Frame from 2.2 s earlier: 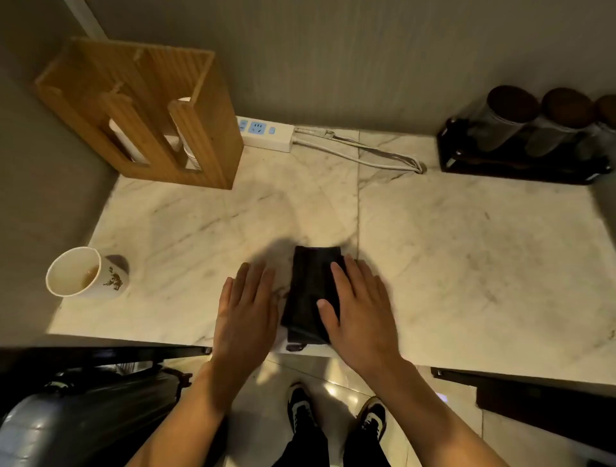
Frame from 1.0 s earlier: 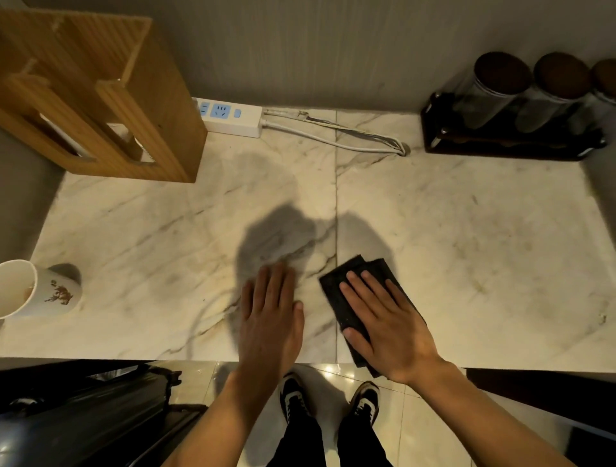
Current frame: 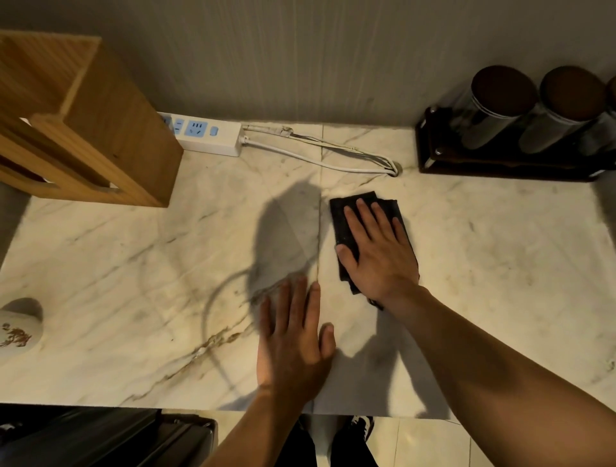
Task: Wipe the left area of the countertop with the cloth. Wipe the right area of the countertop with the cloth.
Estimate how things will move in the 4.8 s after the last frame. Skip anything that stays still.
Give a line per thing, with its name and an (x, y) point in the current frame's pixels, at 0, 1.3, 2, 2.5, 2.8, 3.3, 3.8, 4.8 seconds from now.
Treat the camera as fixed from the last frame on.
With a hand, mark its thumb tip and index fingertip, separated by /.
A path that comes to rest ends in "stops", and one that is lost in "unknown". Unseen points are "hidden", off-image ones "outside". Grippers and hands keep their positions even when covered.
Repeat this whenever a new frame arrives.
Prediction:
dark folded cloth: (372, 245) (414, 317) (434, 371) (442, 333) (442, 286) (446, 232) (468, 244) (499, 355)
left hand: (325, 323)/(310, 288) (326, 325)/(309, 288) (329, 323)/(315, 287) (339, 326)/(315, 287) stops
right hand: (342, 242)/(352, 206) (385, 300)/(416, 272) (404, 375)/(409, 328) (423, 350)/(412, 302) (418, 297)/(414, 254) (421, 223)/(434, 192) (447, 224)/(478, 206) (474, 329)/(510, 310)

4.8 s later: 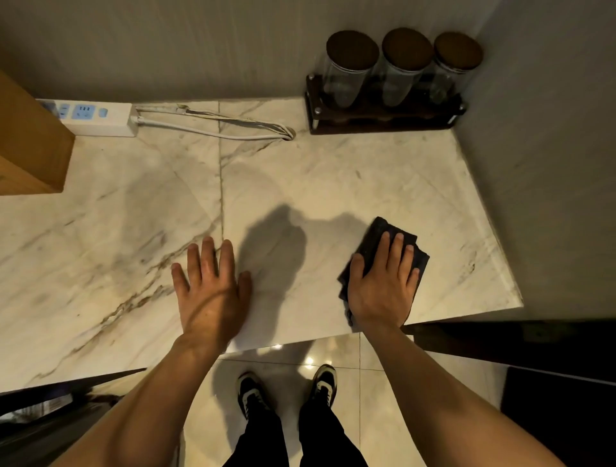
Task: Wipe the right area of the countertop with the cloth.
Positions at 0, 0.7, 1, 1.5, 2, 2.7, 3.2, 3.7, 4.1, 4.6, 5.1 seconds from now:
dark folded cloth: (383, 272) (406, 276) (402, 251) (389, 196) (396, 168) (425, 227) (449, 278) (462, 261) (446, 202) (437, 163) (450, 194)
left hand: (243, 272)/(222, 243) (321, 266)/(305, 238) (326, 265)/(308, 235) (325, 266)/(309, 237) (327, 265)/(309, 238) (326, 266)/(309, 237) (329, 263)/(311, 232) (329, 264)/(310, 234) (325, 266)/(307, 236) (324, 269)/(308, 239) (328, 265)/(310, 235)
right hand: (361, 255)/(389, 235) (387, 285)/(384, 247) (385, 261)/(380, 224) (368, 197)/(369, 166) (376, 157)/(391, 136) (401, 211)/(435, 198) (416, 271)/(443, 241) (437, 272)/(436, 232) (424, 205)/(424, 175) (424, 153)/(436, 134) (447, 190)/(463, 171)

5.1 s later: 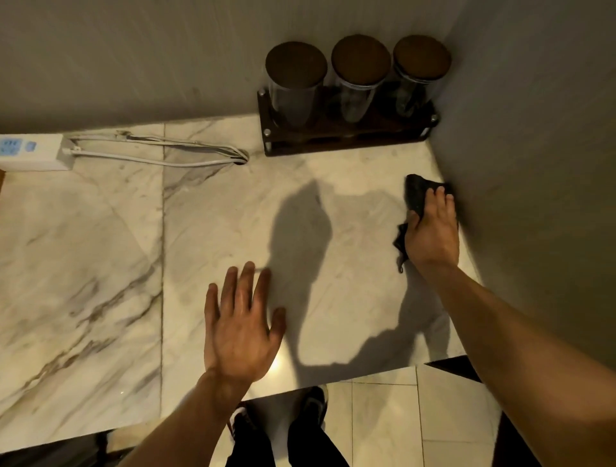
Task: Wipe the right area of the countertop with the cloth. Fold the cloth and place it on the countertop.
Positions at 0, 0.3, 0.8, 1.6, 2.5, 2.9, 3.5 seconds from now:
dark folded cloth: (422, 218) (441, 275) (462, 335) (339, 421) (195, 462) (85, 394) (100, 344)
left hand: (279, 308)/(262, 273) (279, 309)/(262, 269) (267, 323)/(253, 285) (253, 388)/(249, 346) (130, 414)/(157, 391) (8, 406)/(33, 373) (67, 390)/(50, 390)
right hand: (418, 213)/(436, 191) (436, 265)/(453, 242) (453, 328)/(474, 302) (326, 416)/(339, 374) (235, 402)/(195, 419) (133, 391)/(127, 355) (121, 304)/(105, 282)

